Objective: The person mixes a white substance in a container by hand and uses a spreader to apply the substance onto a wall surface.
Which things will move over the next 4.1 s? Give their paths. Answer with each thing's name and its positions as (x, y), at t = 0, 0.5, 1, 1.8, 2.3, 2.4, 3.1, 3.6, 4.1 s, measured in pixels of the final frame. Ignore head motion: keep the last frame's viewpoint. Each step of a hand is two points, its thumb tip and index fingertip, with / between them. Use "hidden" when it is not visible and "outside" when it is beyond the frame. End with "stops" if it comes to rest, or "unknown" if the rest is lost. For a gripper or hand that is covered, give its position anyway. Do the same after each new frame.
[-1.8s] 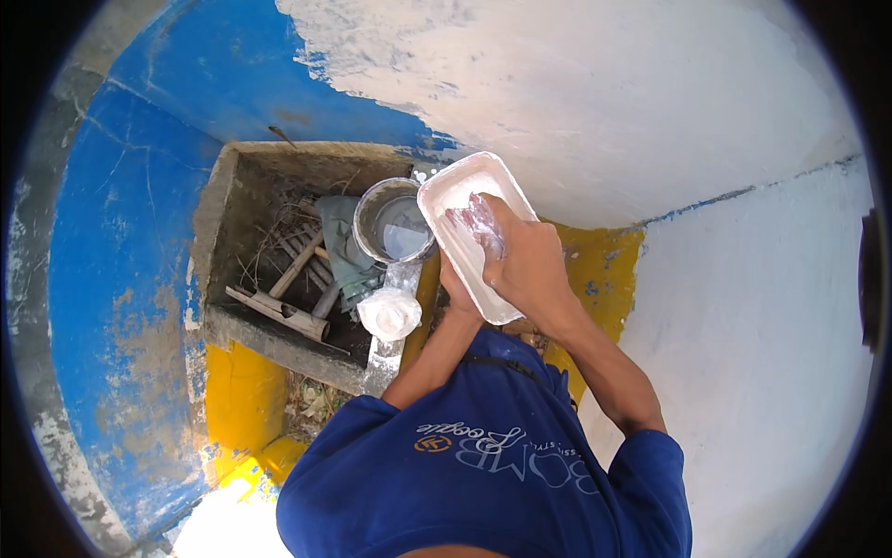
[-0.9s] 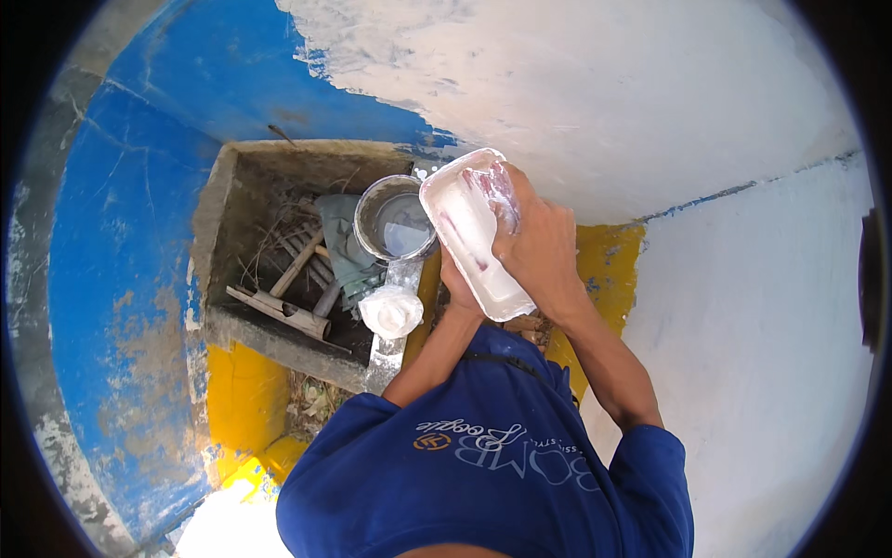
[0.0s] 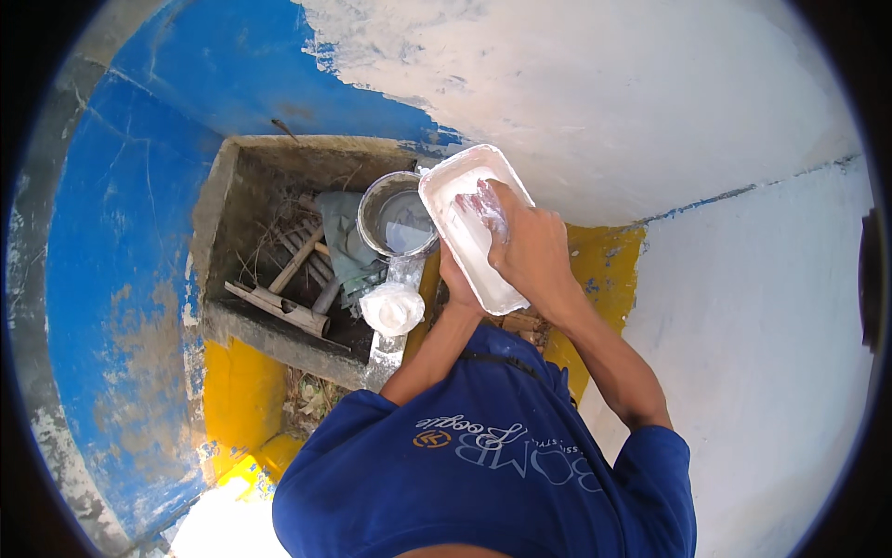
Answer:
putty-smeared purple spreader: (485, 211) (487, 208) (490, 232) (499, 203) (488, 213) (488, 210) (491, 205) (488, 206) (498, 199)
right hand: (498, 241)/(487, 193) (502, 230)/(492, 185) (506, 253)/(494, 208) (508, 223)/(506, 173) (500, 227)/(497, 184) (499, 233)/(494, 191) (501, 226)/(498, 185) (495, 225)/(496, 183) (505, 222)/(503, 175)

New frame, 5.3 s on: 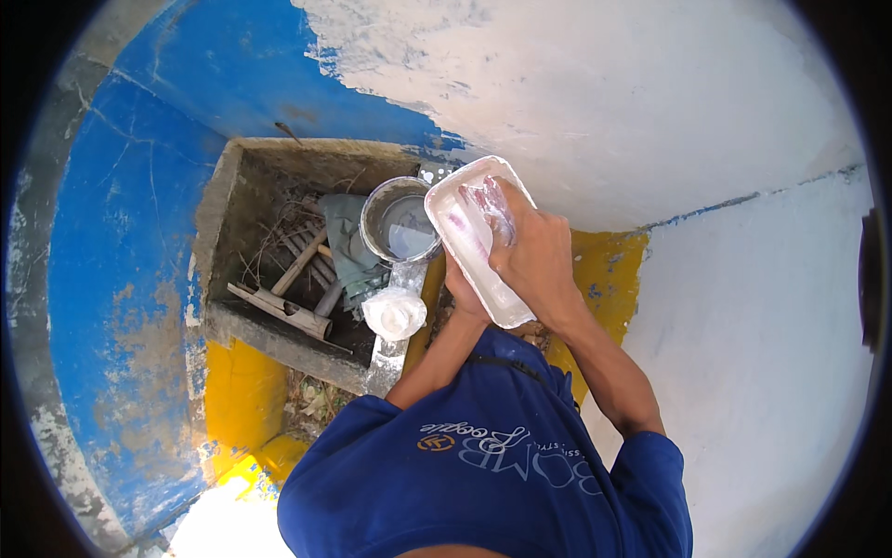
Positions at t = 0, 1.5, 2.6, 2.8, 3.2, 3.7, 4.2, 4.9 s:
putty-smeared purple spreader: (489, 208) (484, 210) (476, 222) (478, 217) (487, 209) (503, 204) (485, 220) (484, 219)
right hand: (499, 230)/(498, 187) (496, 234)/(493, 188) (484, 241)/(478, 197) (491, 233)/(489, 191) (492, 230)/(495, 185) (513, 225)/(505, 178) (498, 241)/(492, 197) (496, 240)/(490, 193)

